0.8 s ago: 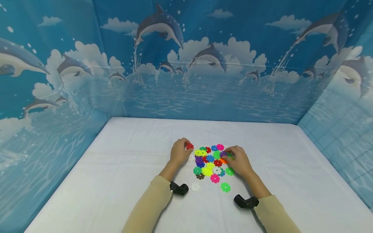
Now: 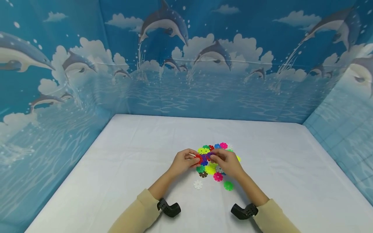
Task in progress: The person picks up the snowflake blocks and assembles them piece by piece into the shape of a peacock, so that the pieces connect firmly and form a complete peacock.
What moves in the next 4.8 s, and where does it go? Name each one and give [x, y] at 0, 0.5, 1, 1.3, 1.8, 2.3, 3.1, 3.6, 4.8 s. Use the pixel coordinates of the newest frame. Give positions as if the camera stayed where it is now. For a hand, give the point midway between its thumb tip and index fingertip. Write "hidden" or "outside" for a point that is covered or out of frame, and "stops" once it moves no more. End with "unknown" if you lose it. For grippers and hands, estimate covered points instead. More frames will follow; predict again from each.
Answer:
red snowflake block: [199, 159] [199, 164] [199, 167] [200, 165] stops
purple snowflake block: [210, 156] [204, 159] [202, 161] [204, 158] [202, 157] stops
white snowflake block: hidden hidden hidden hidden hidden [231, 147] [207, 159] stops
right hand: [216, 156] [211, 160] [210, 163] [217, 154] [236, 145] [237, 145] [212, 159] [212, 159] [241, 157]

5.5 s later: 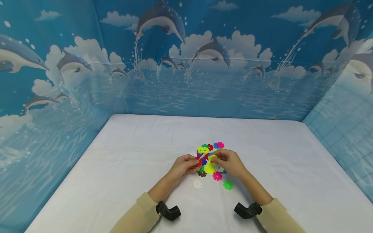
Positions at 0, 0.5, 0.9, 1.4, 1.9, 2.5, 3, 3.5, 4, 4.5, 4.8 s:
red snowflake block: [199, 162] [199, 163] [199, 165] [186, 149] [178, 137] stops
purple snowflake block: [198, 155] [197, 155] [198, 157] [182, 143] [175, 132] [173, 135] stops
white snowflake block: [202, 157] [201, 157] [202, 158] [187, 143] [179, 132] stops
yellow snowflake block: [213, 158] [205, 160] [203, 163] [188, 148] [182, 134] stops
white snowflake block: hidden hidden hidden [193, 155] [193, 155] [193, 155] [193, 155] [189, 151] [202, 161] stops
green snowflake block: [230, 152] [230, 152] [230, 152] [230, 152] [230, 152] [230, 152] [230, 152] [230, 152] [209, 156] [206, 160] [206, 160]
left hand: [204, 161] [205, 163] [204, 165] [192, 149] [183, 137] [184, 146] [200, 154] [196, 152] [207, 160] stops
right hand: [218, 158] [210, 162] [210, 166] [216, 154] [225, 152] [234, 147] [241, 149] [237, 152] [216, 157] [213, 160] [213, 160]

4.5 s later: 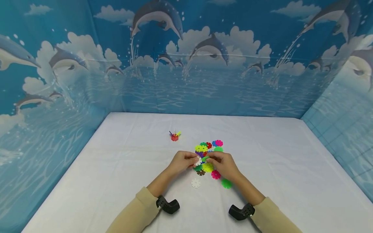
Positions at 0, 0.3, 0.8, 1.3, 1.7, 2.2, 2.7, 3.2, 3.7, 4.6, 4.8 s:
green snowflake block: [205, 159] [204, 159] [203, 163] [198, 150] [194, 148] [197, 148] [199, 151] [200, 155] [198, 153] stops
pink snowflake block: [219, 143] [219, 143] [219, 143] [219, 143] [219, 143] [205, 151] [203, 155] [203, 158] [203, 154] stops
orange snowflake block: [226, 156] [226, 156] [226, 156] [226, 156] [226, 156] hidden hidden hidden hidden [216, 156] [208, 158]
right hand: [212, 159] [211, 159] [210, 164] [219, 145] [225, 142] [211, 150] [209, 156] [208, 159] [217, 151] [221, 157] [214, 158]

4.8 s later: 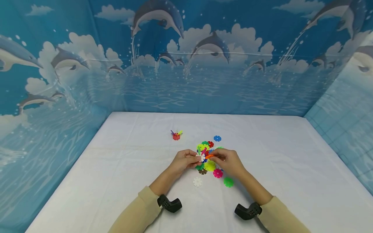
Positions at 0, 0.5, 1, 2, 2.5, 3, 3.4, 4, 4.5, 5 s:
white snowflake block: [201, 158] [201, 158] [198, 159] [188, 146] [187, 137] stops
green snowflake block: [199, 150] [198, 151] [197, 152] [185, 141] [183, 132] [181, 135] stops
pink snowflake block: [205, 151] [203, 151] [202, 152] [190, 139] [188, 132] stops
orange snowflake block: [209, 157] [208, 155] [205, 155] [193, 142] [191, 134] stops
yellow snowflake block: [200, 147] [200, 147] [200, 147] [200, 147] [200, 147] [200, 147] [200, 147] [199, 155] [201, 159] [200, 163]
blue snowflake block: [217, 138] [217, 138] [217, 138] [217, 138] [217, 138] [217, 138] [218, 138] [210, 151] [206, 156] [203, 160]
left hand: [205, 157] [204, 157] [203, 157] [193, 145] [191, 137] [196, 144] [207, 148] [205, 155] [207, 158] [206, 161]
right hand: [215, 157] [213, 157] [210, 158] [223, 152] [229, 152] [229, 142] [224, 138] [218, 151] [214, 158] [212, 164]

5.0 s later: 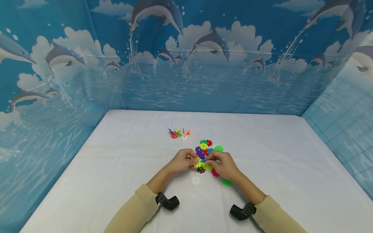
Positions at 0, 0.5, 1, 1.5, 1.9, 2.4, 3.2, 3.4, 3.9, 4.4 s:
yellow snowflake block: [199, 162] [200, 162] [197, 155] [194, 151] [196, 153] [197, 155] [197, 159] [198, 157] [197, 153] [197, 153]
blue snowflake block: [204, 159] [205, 159] [199, 149] [194, 143] [198, 146] [199, 149] [201, 153] [201, 150] [196, 147] [194, 146]
yellow snowflake block: [203, 146] [203, 146] [203, 146] [205, 146] [203, 150] [203, 153] [201, 158] [203, 155] [201, 150] [200, 147]
left hand: [204, 160] [206, 160] [201, 156] [198, 151] [200, 151] [201, 152] [203, 156] [203, 155] [201, 154] [201, 154]
right hand: [211, 163] [212, 161] [210, 146] [211, 146] [209, 151] [210, 154] [209, 161] [210, 157] [214, 142] [216, 142]

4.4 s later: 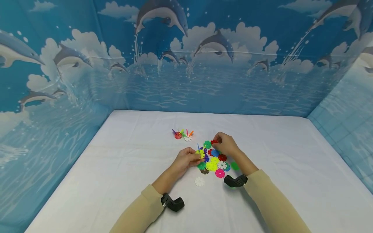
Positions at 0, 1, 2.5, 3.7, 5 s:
yellow snowflake block: [200, 154] [202, 156] [180, 139] [165, 136] [165, 136]
blue snowflake block: [198, 147] [201, 148] hidden [160, 133] [160, 133]
yellow snowflake block: [204, 148] [205, 150] [182, 134] [164, 132] [164, 132]
red snowflake block: [214, 142] [209, 154] [184, 136] [168, 132] [168, 132]
green snowflake block: [223, 149] [223, 149] [223, 149] [223, 149] [216, 156]
left hand: [204, 155] [205, 153] [185, 140] [200, 150] [213, 156]
right hand: [219, 143] [214, 156] [224, 154] [229, 149] [222, 157]

